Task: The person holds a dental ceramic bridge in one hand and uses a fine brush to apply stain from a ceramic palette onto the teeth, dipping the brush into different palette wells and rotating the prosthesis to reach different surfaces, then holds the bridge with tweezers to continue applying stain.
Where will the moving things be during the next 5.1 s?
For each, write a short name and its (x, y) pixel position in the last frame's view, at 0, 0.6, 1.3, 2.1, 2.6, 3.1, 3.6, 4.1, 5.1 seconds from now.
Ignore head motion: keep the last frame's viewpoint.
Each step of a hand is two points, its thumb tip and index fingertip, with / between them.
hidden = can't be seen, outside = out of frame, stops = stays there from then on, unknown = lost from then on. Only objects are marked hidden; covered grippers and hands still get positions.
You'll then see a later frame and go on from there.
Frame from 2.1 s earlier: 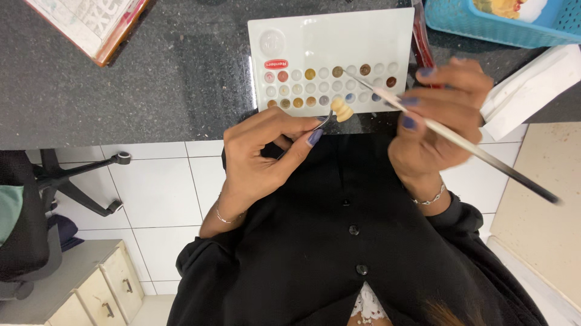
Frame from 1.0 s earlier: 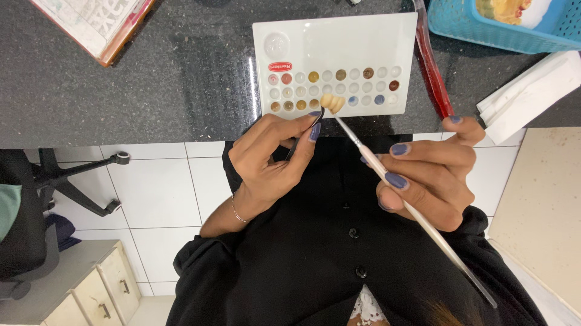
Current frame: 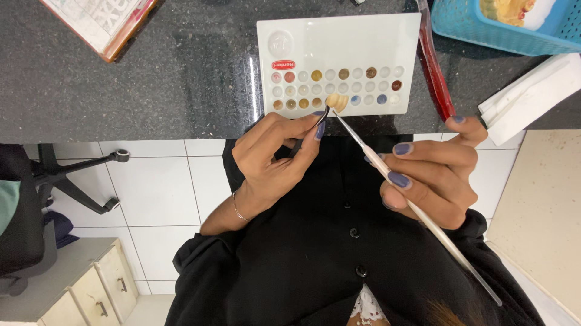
fine white-handled brush: (415, 207) (416, 208) (426, 205) (427, 209) (421, 213) (426, 209) (429, 205) (422, 211) (428, 202)
curved metal tweezers: (310, 131) (311, 131) (312, 131) (311, 131) (310, 132) (309, 132) (310, 132) (317, 131) (331, 129)
left hand: (315, 126)/(312, 117) (315, 125)/(312, 117) (316, 124)/(313, 117) (315, 125)/(312, 116) (315, 124)/(311, 117) (314, 125)/(311, 119) (314, 126)/(311, 119) (314, 126)/(311, 119) (332, 136)/(323, 125)
right hand: (395, 204)/(409, 186) (397, 203)/(408, 186) (396, 202)/(410, 185) (395, 206)/(407, 188) (395, 204)/(409, 187) (388, 196)/(402, 180) (391, 200)/(409, 186) (394, 204)/(406, 187) (435, 222)/(421, 193)

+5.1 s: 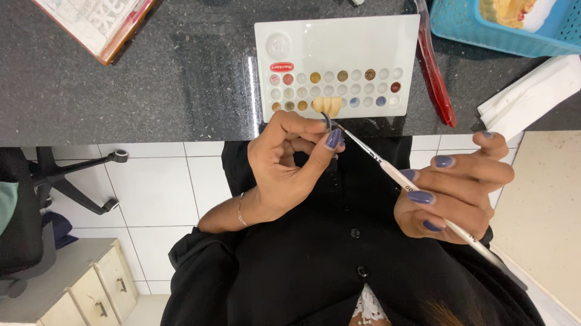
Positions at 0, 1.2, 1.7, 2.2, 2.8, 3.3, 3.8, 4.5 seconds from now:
three-tooth ceramic dental bridge: (327, 106) (327, 118) (329, 120) (329, 120) (330, 118) (321, 106) (299, 96) (297, 87)
fine white-handled brush: (427, 203) (431, 199) (434, 201) (429, 203) (431, 210) (480, 165) (422, 77) (389, 17)
curved metal tweezers: (330, 129) (333, 140) (334, 141) (335, 142) (335, 142) (336, 145) (329, 133) (333, 127)
left hand: (331, 137)/(321, 126) (330, 139)/(322, 131) (332, 139)/(322, 132) (331, 142)/(321, 133) (331, 141)/(321, 131) (330, 134)/(319, 120) (319, 120)/(301, 111) (321, 108)/(303, 102)
right hand: (434, 222)/(420, 194) (438, 218)/(422, 194) (443, 223)/(428, 197) (433, 220)/(420, 194) (429, 222)/(414, 195) (464, 189)/(472, 171) (392, 62)/(404, 61) outside

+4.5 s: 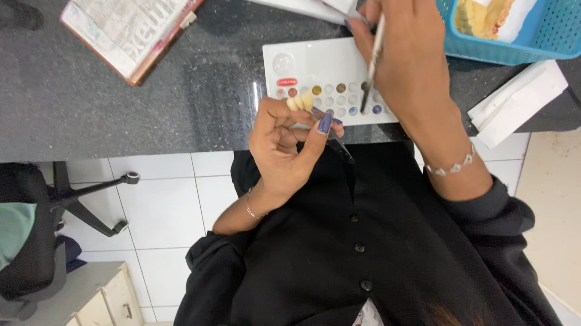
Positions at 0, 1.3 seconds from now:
three-tooth ceramic dental bridge: (300, 101) (312, 108)
fine white-handled brush: (379, 38) (443, 126)
right hand: (355, 21)/(373, 11) (369, 143)/(420, 139)

